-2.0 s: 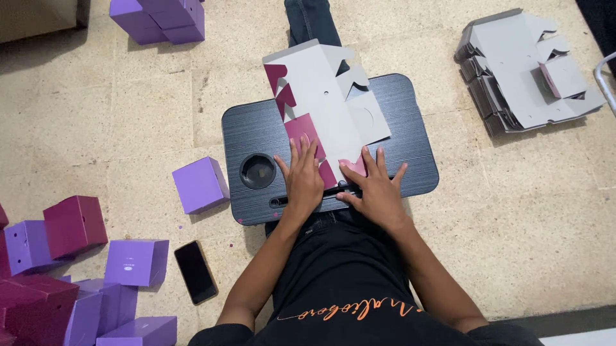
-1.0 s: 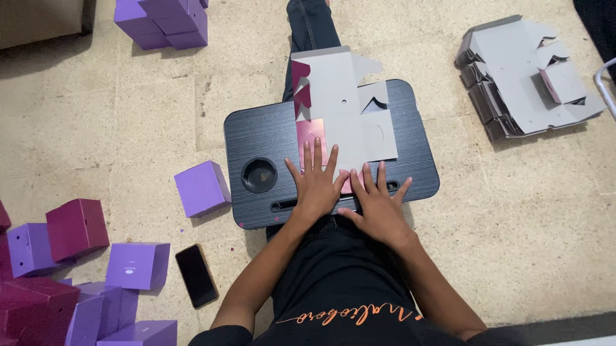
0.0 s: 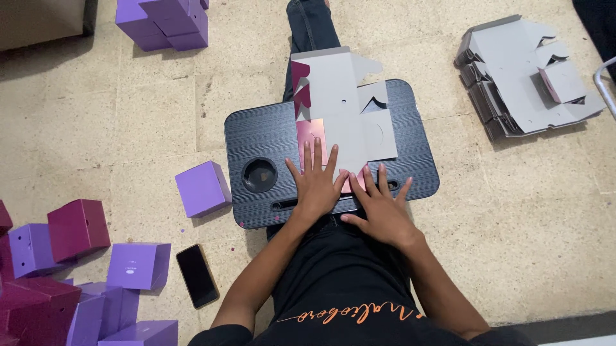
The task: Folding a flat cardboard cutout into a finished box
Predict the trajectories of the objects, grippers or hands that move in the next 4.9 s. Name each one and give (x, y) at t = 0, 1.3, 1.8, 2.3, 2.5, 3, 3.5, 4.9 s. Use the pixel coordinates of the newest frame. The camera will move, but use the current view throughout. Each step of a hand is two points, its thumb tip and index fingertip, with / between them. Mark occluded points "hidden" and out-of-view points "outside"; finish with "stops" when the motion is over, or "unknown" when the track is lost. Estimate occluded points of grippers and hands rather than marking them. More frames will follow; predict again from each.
magenta and grey cardboard box cutout: (340, 121) (339, 121) (339, 120) (338, 121) (334, 121) (331, 120) (330, 120) (318, 118)
right hand: (341, 217)/(350, 177) (368, 219)/(383, 178) (365, 196)/(385, 159) (356, 196)/(366, 159) (350, 202)/(356, 162) (346, 204)/(356, 160) (346, 197)/(361, 154) (325, 145)/(338, 104)

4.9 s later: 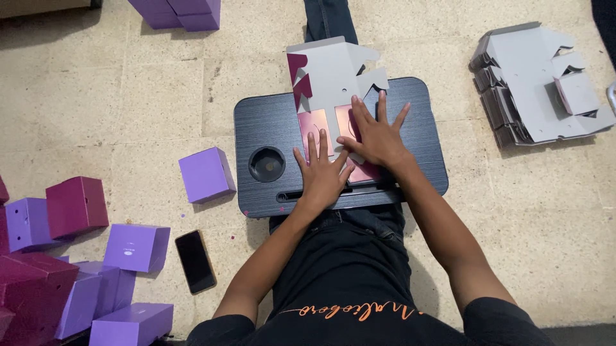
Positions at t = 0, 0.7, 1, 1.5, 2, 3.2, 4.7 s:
magenta and grey cardboard box cutout: (332, 111) (335, 113) (341, 115) (356, 123) (354, 126) (349, 133) (347, 134)
left hand: (354, 167)/(349, 149) (353, 167)/(350, 144) (350, 170)/(351, 148) (349, 167)/(345, 159) (387, 184)/(380, 152) (364, 182)/(365, 157) (358, 175)/(364, 159)
right hand: (337, 139)/(354, 98) (353, 143)/(351, 120) (360, 171)/(359, 137) (344, 198)/(348, 169) (340, 210)/(344, 172) (365, 193)/(372, 158) (361, 173)/(366, 156)

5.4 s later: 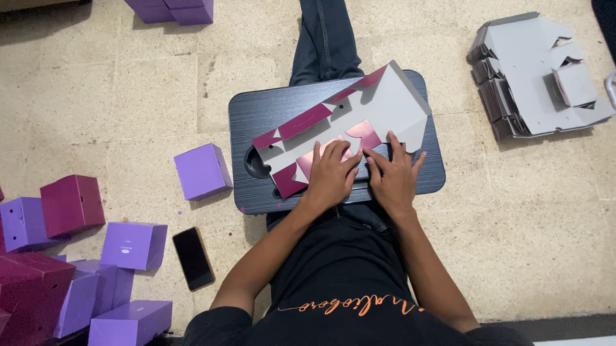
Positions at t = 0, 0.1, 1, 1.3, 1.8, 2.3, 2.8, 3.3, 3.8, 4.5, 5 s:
magenta and grey cardboard box cutout: (343, 129) (343, 131) (343, 130) (343, 130) (342, 130) (342, 130) (341, 129) (339, 131) (319, 135) stops
left hand: (357, 169)/(361, 155) (356, 169)/(361, 156) (356, 171)/(360, 157) (356, 171)/(360, 157) (356, 170)/(360, 158) (355, 169)/(357, 159) (357, 169)/(359, 160) (356, 166)/(357, 158) (348, 168)/(347, 150) stops
right hand: (368, 159)/(365, 152) (369, 159)/(366, 151) (371, 158)/(369, 147) (373, 157)/(371, 145) (368, 159)/(378, 142) (366, 161)/(376, 144) (365, 164)/(369, 157) (359, 165)/(371, 143) (350, 181)/(351, 159) (371, 171)/(364, 156) (394, 163)/(393, 147)

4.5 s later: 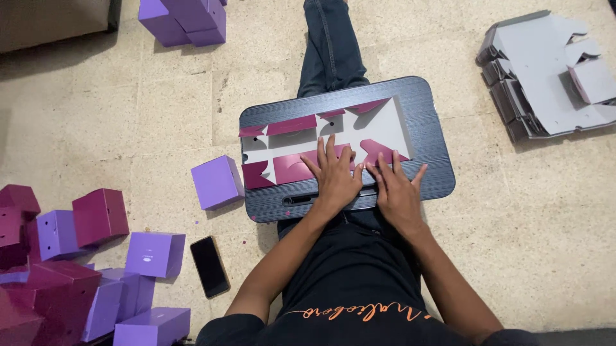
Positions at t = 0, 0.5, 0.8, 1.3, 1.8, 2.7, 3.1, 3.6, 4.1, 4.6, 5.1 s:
magenta and grey cardboard box cutout: (325, 142) (325, 142) (325, 141) (322, 140) (319, 140) (330, 116) (328, 118) (321, 123) stops
left hand: (361, 167)/(352, 160) (360, 166)/(353, 159) (359, 166)/(352, 159) (354, 167)/(348, 160) (359, 158)/(383, 114) (390, 178)/(385, 132) (384, 180)/(385, 134) (384, 182)/(386, 148) (390, 185)/(393, 154) (387, 184)/(393, 157) (384, 213)/(384, 174)
right hand: (377, 176)/(369, 161) (400, 168)/(399, 151) (405, 165)/(408, 149) (413, 162)/(415, 149) (400, 170)/(404, 161) (392, 174)/(391, 164) (393, 169)/(389, 160) (393, 152)/(399, 132) (394, 129)/(399, 113) (397, 109)/(402, 91) (404, 109)/(406, 94)

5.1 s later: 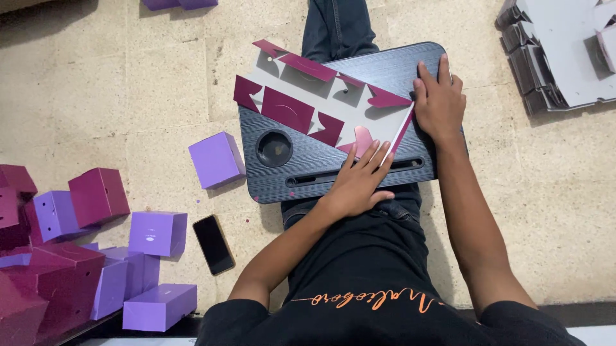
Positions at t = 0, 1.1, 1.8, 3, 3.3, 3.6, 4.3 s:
magenta and grey cardboard box cutout: (323, 99) (337, 86) (354, 83) (365, 89) (366, 89) (368, 87) (369, 84)
left hand: (393, 195)/(394, 154) (302, 135)/(293, 118) (314, 127)/(289, 104) (338, 123)/(333, 121) (337, 121)/(332, 120) (338, 122)/(332, 120) (342, 125)/(335, 120)
right hand: (418, 82)/(420, 63) (417, 91)/(428, 69) (379, 126)/(395, 102) (390, 115)/(405, 99) (394, 111)/(406, 101) (397, 110)/(404, 101) (388, 114)/(389, 106)

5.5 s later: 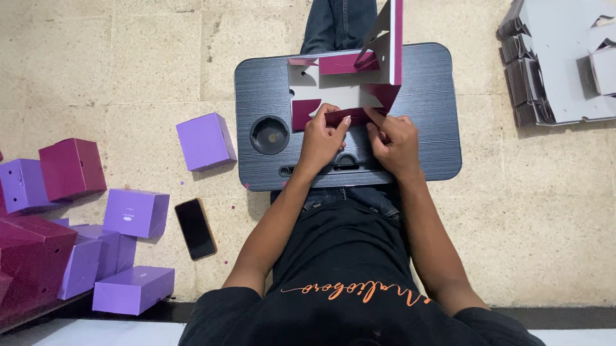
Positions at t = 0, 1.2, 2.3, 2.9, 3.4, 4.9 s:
magenta and grey cardboard box cutout: (352, 77) (365, 71) (360, 70) (361, 67) (364, 64) (362, 75)
left hand: (345, 121)/(341, 117) (322, 112)/(312, 94) (340, 115)/(330, 115) (346, 116)/(345, 111) (351, 118)/(361, 108) (355, 111)/(360, 68)
right hand: (369, 126)/(365, 110) (404, 104)/(399, 101) (385, 114)/(384, 113) (373, 120)/(373, 116) (369, 120)/(373, 114) (384, 123)/(388, 122)

